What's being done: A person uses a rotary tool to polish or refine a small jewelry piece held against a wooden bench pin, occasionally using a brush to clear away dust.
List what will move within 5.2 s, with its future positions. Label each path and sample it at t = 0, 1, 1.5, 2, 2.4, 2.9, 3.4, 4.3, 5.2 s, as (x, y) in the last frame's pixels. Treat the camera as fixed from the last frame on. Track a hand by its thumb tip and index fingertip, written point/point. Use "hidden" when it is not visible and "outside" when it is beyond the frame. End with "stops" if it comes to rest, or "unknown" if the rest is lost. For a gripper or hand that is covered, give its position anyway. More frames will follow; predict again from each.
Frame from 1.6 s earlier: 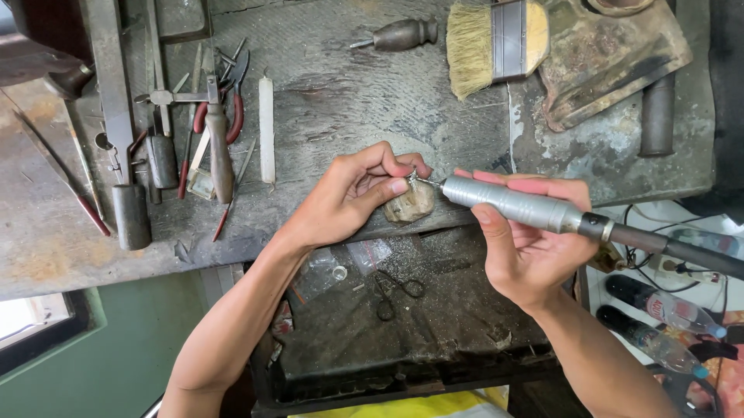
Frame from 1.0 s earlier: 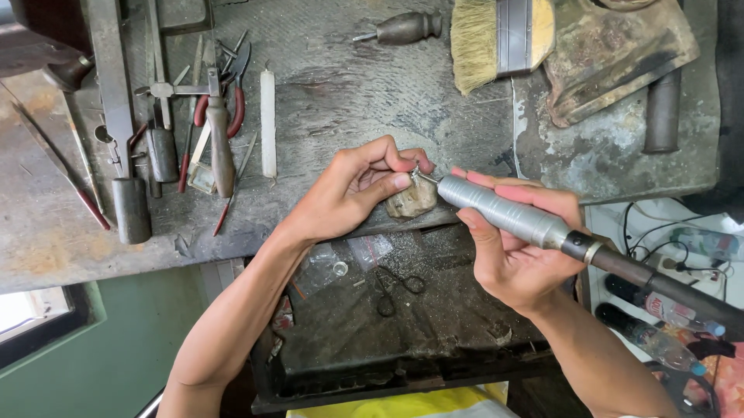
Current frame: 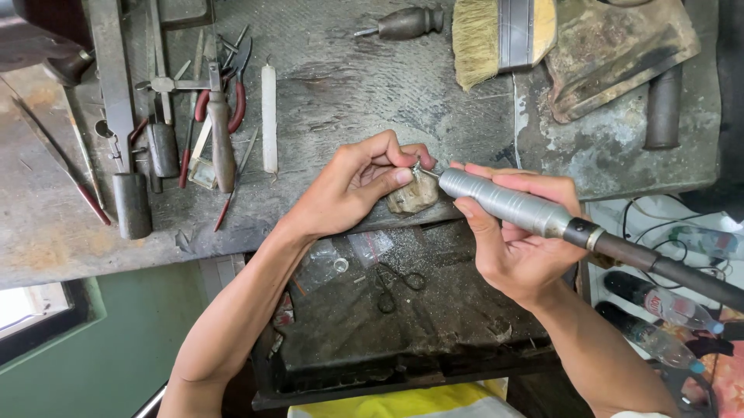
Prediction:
silver rotary tool handpiece: (509, 206) (519, 213) (516, 214) (506, 212) (509, 211) (515, 206) (521, 189) (578, 155) (520, 152)
small silver ring: (415, 167) (416, 164) (413, 165) (417, 167) (416, 166) (416, 165) (416, 167) (419, 162) (386, 158)
left hand: (411, 173)/(398, 179) (407, 171)/(404, 172) (412, 175)/(405, 174) (412, 174)/(400, 179) (411, 173)/(401, 179) (410, 173)/(405, 173) (412, 175)/(406, 177) (408, 172)/(411, 166) (374, 138)/(366, 162)
right hand: (461, 199)/(501, 183) (477, 201)/(521, 184) (473, 203)/(517, 185) (457, 206)/(497, 190) (465, 206)/(507, 189) (473, 198)/(518, 179) (474, 188)/(512, 167) (565, 154)/(575, 134) (509, 152)/(533, 94)

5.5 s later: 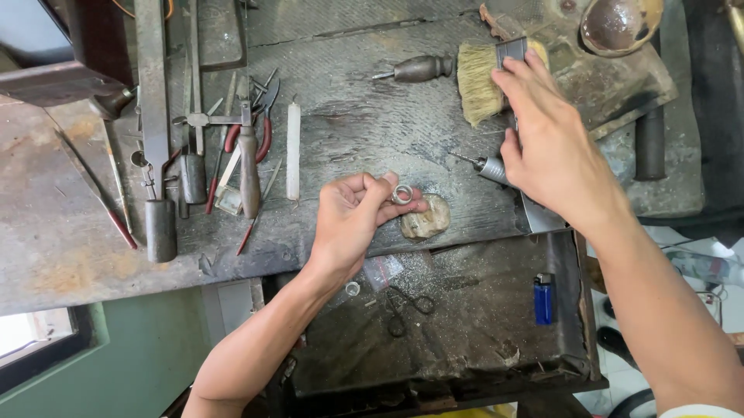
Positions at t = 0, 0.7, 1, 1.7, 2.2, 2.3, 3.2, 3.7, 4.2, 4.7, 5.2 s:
silver rotary tool handpiece: (521, 180) (521, 180) (521, 180) (521, 180) (521, 180) (521, 180) (521, 180) (521, 180) (522, 183) (585, 252) (533, 202)
small silver ring: (402, 194) (398, 231) (400, 264) (395, 277) (400, 283) (398, 281) (402, 262) (415, 231) (429, 199) (426, 191) (425, 188)
wide yellow-handled brush: (502, 77) (526, 148) (510, 260) (469, 269) (463, 266) (457, 285) (475, 236) (527, 81) stops
left hand: (393, 175)/(396, 201) (407, 249)/(395, 226) (406, 278)/(399, 262) (398, 286)/(398, 275) (401, 292)/(399, 284) (404, 290)/(402, 275) (405, 273)/(401, 260) (418, 247)/(412, 233) (434, 217)/(426, 199) (417, 200)/(421, 193) (418, 199)/(418, 195)
right hand: (513, 128)/(495, 71) (522, 168)/(549, 133) (516, 274)/(534, 257) (482, 287)/(505, 261) (477, 279)/(485, 259) (479, 289)/(491, 268) (497, 245)/(508, 224) (540, 104)/(582, 53) (501, 205)/(518, 168) (559, 248)/(628, 249) (501, 205)/(531, 187)

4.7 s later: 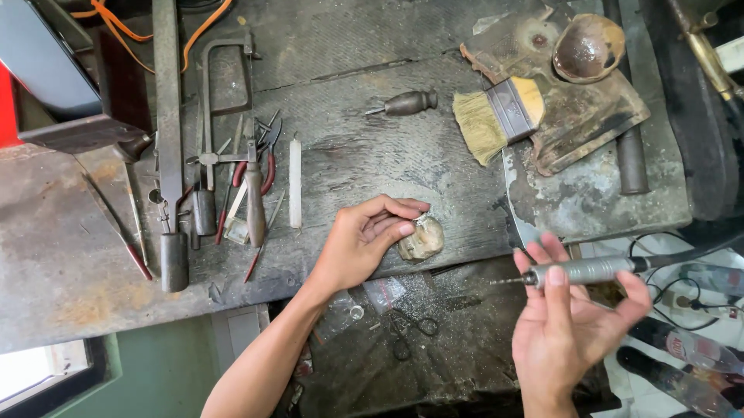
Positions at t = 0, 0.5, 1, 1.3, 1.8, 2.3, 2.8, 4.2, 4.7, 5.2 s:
silver rotary tool handpiece: (581, 272) (525, 225) (519, 234) (518, 236) (518, 238) (517, 238) (517, 241) (518, 241) (513, 238) (508, 236)
right hand: (550, 270)/(615, 268) (490, 231)/(516, 212) (486, 232)/(519, 217) (480, 233)/(515, 220) (482, 237)/(516, 225) (481, 236)/(518, 223) (481, 237)/(518, 224) (476, 236)/(518, 226) (470, 237)/(479, 223) (467, 236)/(479, 220)

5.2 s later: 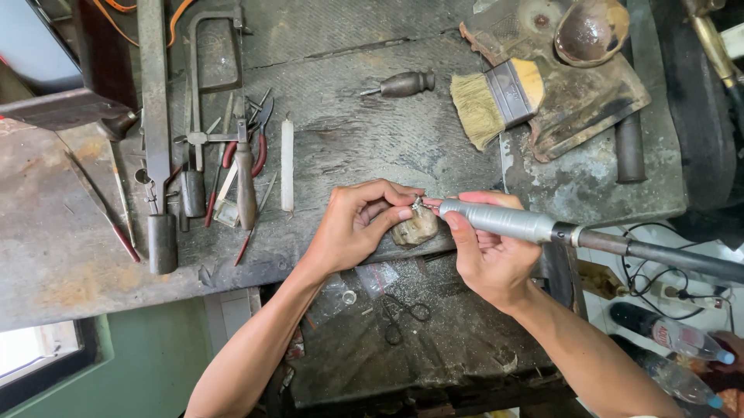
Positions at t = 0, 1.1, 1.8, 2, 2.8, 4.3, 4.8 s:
silver rotary tool handpiece: (500, 219) (499, 222) (498, 224) (497, 223) (543, 220) (498, 222) (497, 224)
right hand: (458, 218)/(471, 202) (458, 219)/(472, 203) (454, 217)/(470, 199) (454, 215)/(470, 196) (490, 214)/(519, 194) (463, 223)/(480, 206) (450, 224)/(473, 205)

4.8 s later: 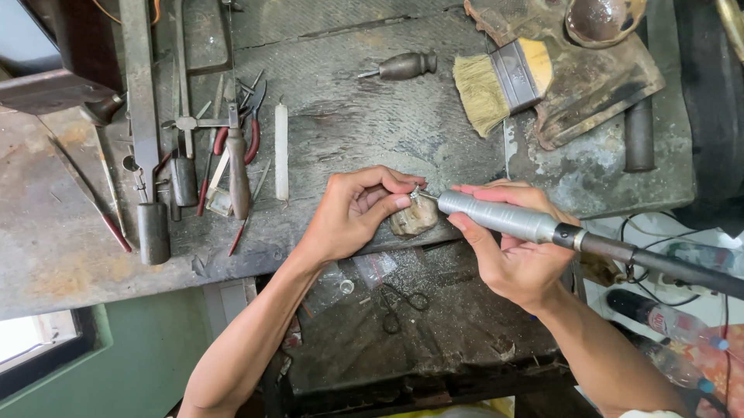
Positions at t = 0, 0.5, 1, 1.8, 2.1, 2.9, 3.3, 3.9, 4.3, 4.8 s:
silver rotary tool handpiece: (502, 217) (497, 222) (497, 222) (513, 215) (510, 214) (498, 212) (499, 212) (499, 214) (530, 218) (515, 213)
right hand: (452, 217)/(477, 197) (446, 218)/(471, 202) (444, 219)/(467, 199) (462, 215)/(489, 193) (461, 214)/(487, 193) (445, 211)/(469, 193) (444, 211)/(470, 192) (440, 209)/(462, 196) (472, 211)/(506, 187) (479, 210)/(491, 198)

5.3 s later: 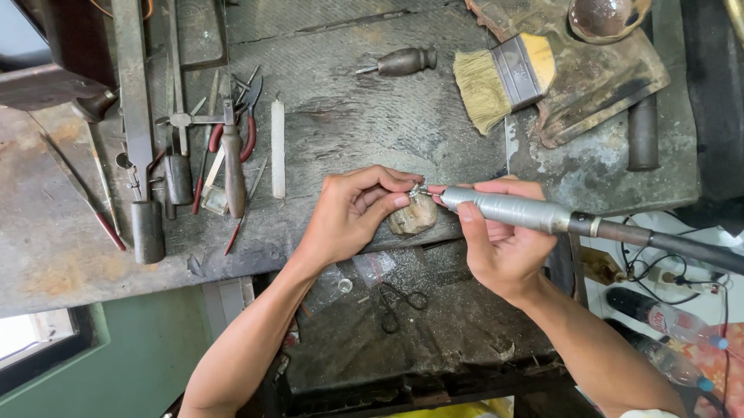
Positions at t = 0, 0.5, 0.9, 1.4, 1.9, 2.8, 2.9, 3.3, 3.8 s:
silver rotary tool handpiece: (510, 209) (504, 211) (503, 211) (554, 223) (562, 180) (517, 207) (517, 206) (512, 198) (518, 199)
right hand: (463, 204)/(476, 189) (447, 209)/(464, 190) (445, 207)/(462, 189) (490, 205)/(508, 182) (528, 178)/(521, 159) (470, 203)/(481, 187) (471, 202)/(481, 188) (456, 199)/(470, 182) (458, 201)/(475, 181)

